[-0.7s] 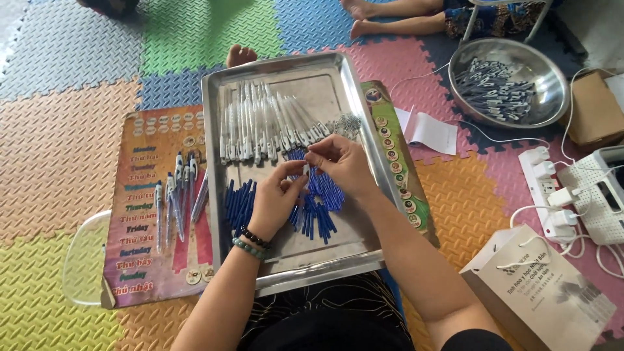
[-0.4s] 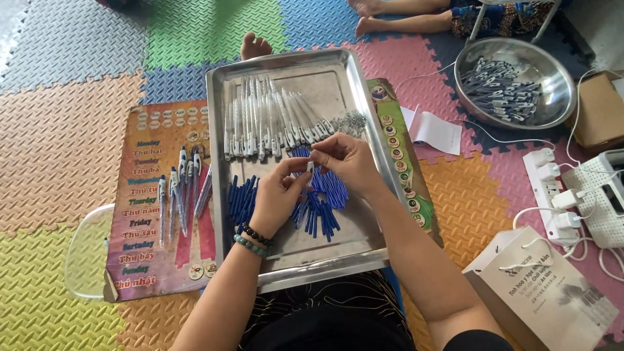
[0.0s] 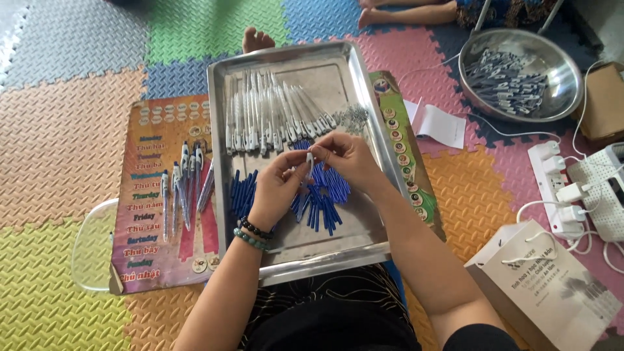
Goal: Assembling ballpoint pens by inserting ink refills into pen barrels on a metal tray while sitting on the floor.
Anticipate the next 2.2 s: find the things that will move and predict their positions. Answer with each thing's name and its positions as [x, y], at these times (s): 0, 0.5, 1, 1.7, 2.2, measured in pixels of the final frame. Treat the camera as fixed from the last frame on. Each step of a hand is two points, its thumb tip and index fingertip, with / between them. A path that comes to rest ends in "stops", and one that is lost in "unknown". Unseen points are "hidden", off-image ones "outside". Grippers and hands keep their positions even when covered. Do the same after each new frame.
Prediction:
clear pen barrel with white clip: [309, 169] [291, 176] [290, 172] [299, 192] [301, 191]
blue ink refill: hidden hidden [331, 148] [330, 139] [316, 157]
left hand: [305, 167]/[306, 153] [282, 154]/[277, 136] [283, 154]/[280, 136] [304, 173]/[309, 157] [307, 174]/[312, 157]
right hand: [315, 149]/[317, 151] [332, 174]/[335, 172] [328, 150]/[325, 145] [323, 140]/[324, 140] [317, 154]/[307, 155]

